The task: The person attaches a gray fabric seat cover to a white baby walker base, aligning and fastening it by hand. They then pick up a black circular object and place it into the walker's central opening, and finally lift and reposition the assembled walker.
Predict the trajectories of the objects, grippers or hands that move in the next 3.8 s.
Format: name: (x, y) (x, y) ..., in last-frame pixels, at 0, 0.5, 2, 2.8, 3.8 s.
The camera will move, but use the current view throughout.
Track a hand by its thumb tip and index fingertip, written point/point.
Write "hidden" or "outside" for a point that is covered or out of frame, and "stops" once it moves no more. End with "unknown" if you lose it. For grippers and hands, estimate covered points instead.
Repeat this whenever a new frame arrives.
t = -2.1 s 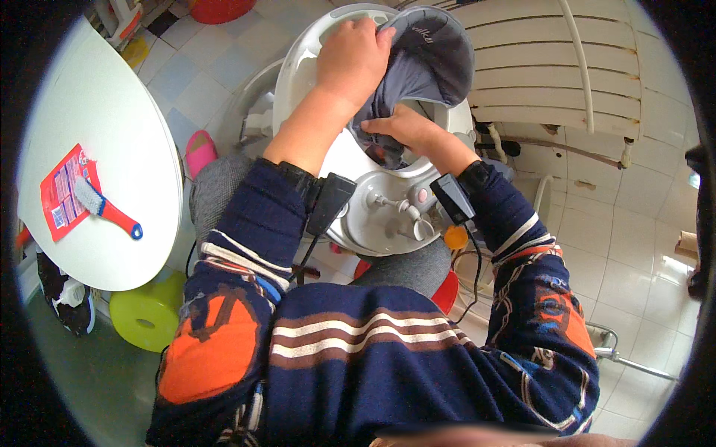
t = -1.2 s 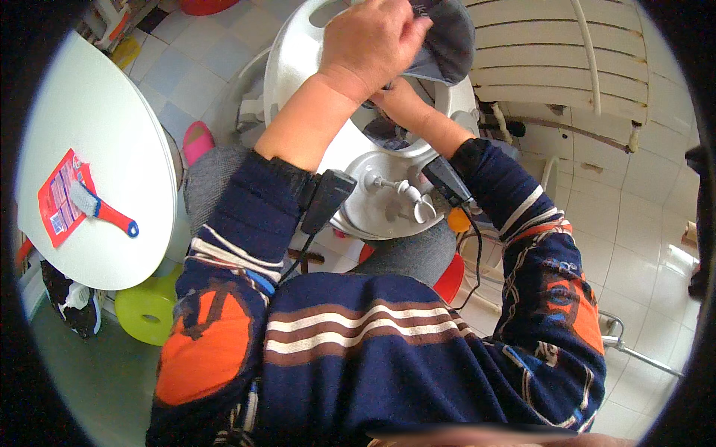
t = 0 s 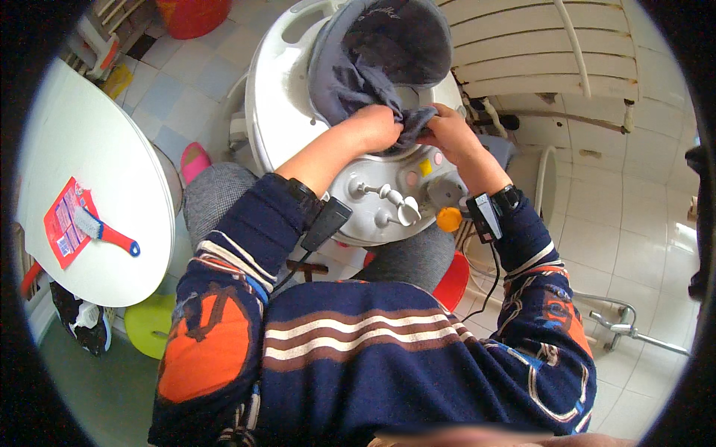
gray fabric seat cover: (378, 61) (378, 62) (396, 56) (394, 47) (380, 61)
left hand: (401, 129)/(387, 125) (408, 138)/(396, 140) (397, 70)/(382, 72) (399, 84)/(382, 84) (386, 129)/(391, 99)
right hand: (421, 118)/(413, 110) (403, 104)/(404, 100) (411, 141)/(407, 106) (399, 119)/(399, 118) (406, 135)/(391, 116)

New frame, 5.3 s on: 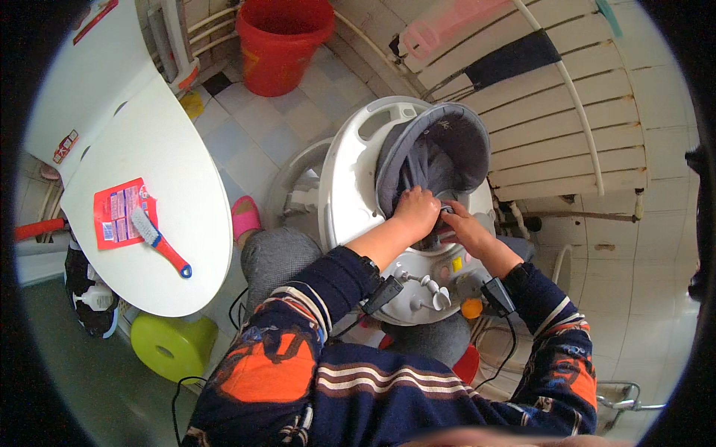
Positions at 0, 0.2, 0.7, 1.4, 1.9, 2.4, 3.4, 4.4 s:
gray fabric seat cover: (431, 162) (431, 161) (433, 159) (431, 152) (437, 142) (452, 158) (448, 155) (434, 159)
left hand: (431, 211)/(428, 208) (430, 209)/(427, 206) (429, 204)/(437, 181) (440, 199)/(461, 162) (461, 184)/(455, 175) (429, 117)/(423, 115) (418, 112)/(415, 109) (428, 118)/(422, 116)
right hand: (443, 210)/(437, 209) (436, 211)/(431, 207) (425, 195)/(417, 197) (442, 232)/(432, 208) (424, 201)/(422, 186) (420, 201)/(420, 191) (420, 163)/(426, 168) (431, 160)/(429, 171)

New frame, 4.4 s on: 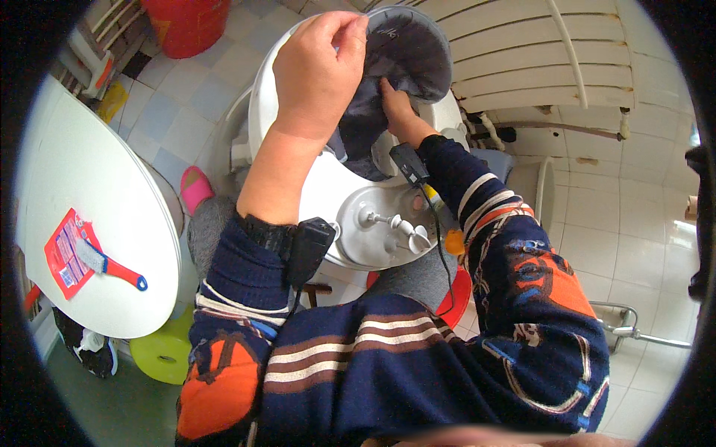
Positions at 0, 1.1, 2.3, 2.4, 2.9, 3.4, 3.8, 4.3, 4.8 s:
gray fabric seat cover: (386, 76) (392, 78) (378, 75) (379, 73) (381, 71) (400, 69) (387, 71) (389, 70) (389, 65)
left hand: (364, 23)/(356, 23) (370, 24)/(362, 24) (419, 170)/(403, 156) (413, 176)/(399, 164) (393, 164)/(383, 155) (400, 75)/(381, 69) (363, 76)/(328, 73) (353, 73)/(326, 71) (362, 72)/(332, 68)
right hand: (383, 77)/(383, 89) (403, 113)/(409, 81) (374, 79)/(360, 94) (375, 80)/(364, 95) (367, 80)/(364, 92) (365, 87)/(353, 99) (361, 76)/(350, 85) (373, 54)/(354, 56) (352, 57)/(360, 59)

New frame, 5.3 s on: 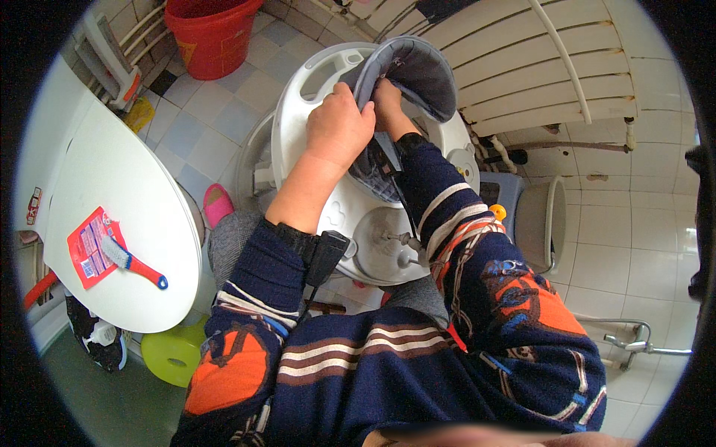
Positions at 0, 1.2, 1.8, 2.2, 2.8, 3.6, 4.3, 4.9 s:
gray fabric seat cover: (397, 95) (396, 92) (401, 90) (400, 92) (391, 94) (392, 86) (391, 79) (394, 78)
left hand: (372, 104)/(344, 99) (368, 102)/(342, 98) (368, 108)/(344, 100) (367, 110)/(342, 100) (356, 76)/(334, 81) (364, 72)/(336, 81) (399, 115)/(400, 138) (396, 121)/(399, 136)
right hand: (378, 75)/(370, 85) (377, 74)/(372, 76) (390, 69)/(381, 84) (394, 64)/(385, 79) (371, 89)/(347, 108) (369, 98)/(355, 111) (380, 81)/(371, 90) (379, 81)/(374, 87)

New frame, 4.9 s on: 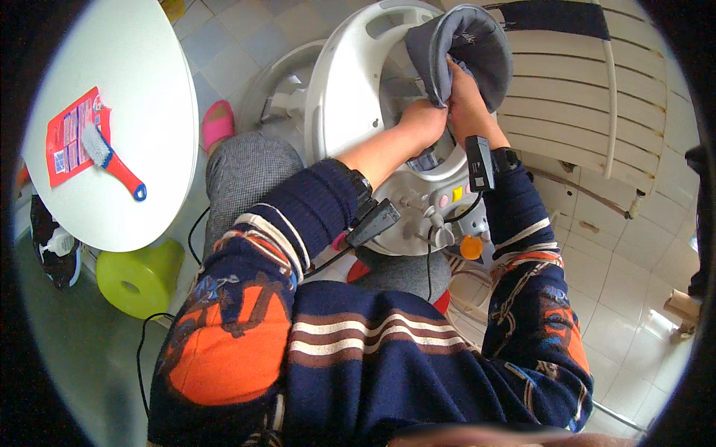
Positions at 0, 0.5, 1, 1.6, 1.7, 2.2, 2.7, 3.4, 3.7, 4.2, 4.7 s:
left hand: (448, 100)/(441, 115) (458, 97)/(454, 119) (447, 79)/(426, 81) (428, 89)/(415, 88) (430, 87)/(417, 87) (431, 86)/(416, 84) (448, 81)/(422, 82) (449, 75)/(418, 81) (436, 71)/(398, 66) (429, 26)/(414, 3) (428, 39)/(414, 12)
right hand: (443, 56)/(434, 60) (451, 65)/(430, 68) (442, 65)/(431, 66) (425, 70)/(421, 74) (426, 68)/(417, 75) (438, 62)/(416, 67) (452, 88)/(435, 91) (436, 72)/(427, 78) (448, 61)/(453, 71) (478, 34)/(486, 32) (472, 22)/(487, 15)

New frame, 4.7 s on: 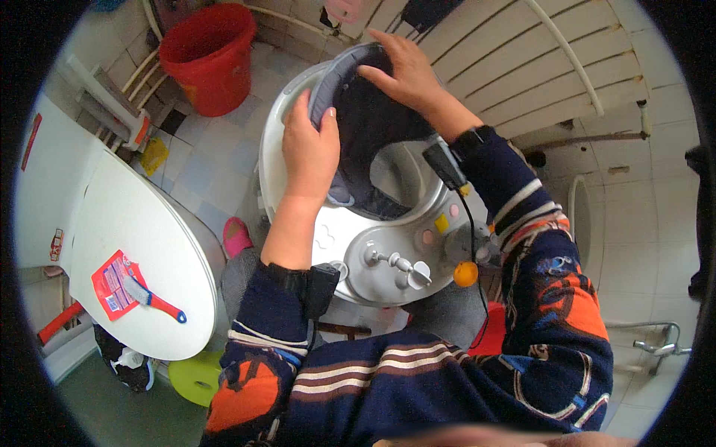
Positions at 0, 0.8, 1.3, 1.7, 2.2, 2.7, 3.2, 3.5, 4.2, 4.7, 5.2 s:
gray fabric seat cover: (365, 117) (372, 127) (374, 121) (369, 117) (364, 121) (367, 115) (371, 111) (377, 109) (377, 112) (376, 106) (379, 104)
left hand: (332, 110)/(310, 93) (324, 112)/(306, 127) (285, 97)/(280, 98) (281, 94)/(280, 101) (316, 93)/(335, 111) (319, 120)/(324, 120) (371, 167)/(365, 155) (387, 167)/(371, 147) (414, 176)/(391, 142) (385, 152)/(369, 140) (372, 136)/(373, 127)
right hand: (367, 61)/(379, 43) (335, 205)/(347, 172) (384, 152)/(381, 145) (372, 151)/(367, 154) (343, 158)/(350, 135) (371, 130)/(367, 118) (381, 117)/(377, 110) (382, 113)/(377, 108) (390, 107)/(382, 107) (383, 110)/(379, 108) (378, 103)/(375, 103)

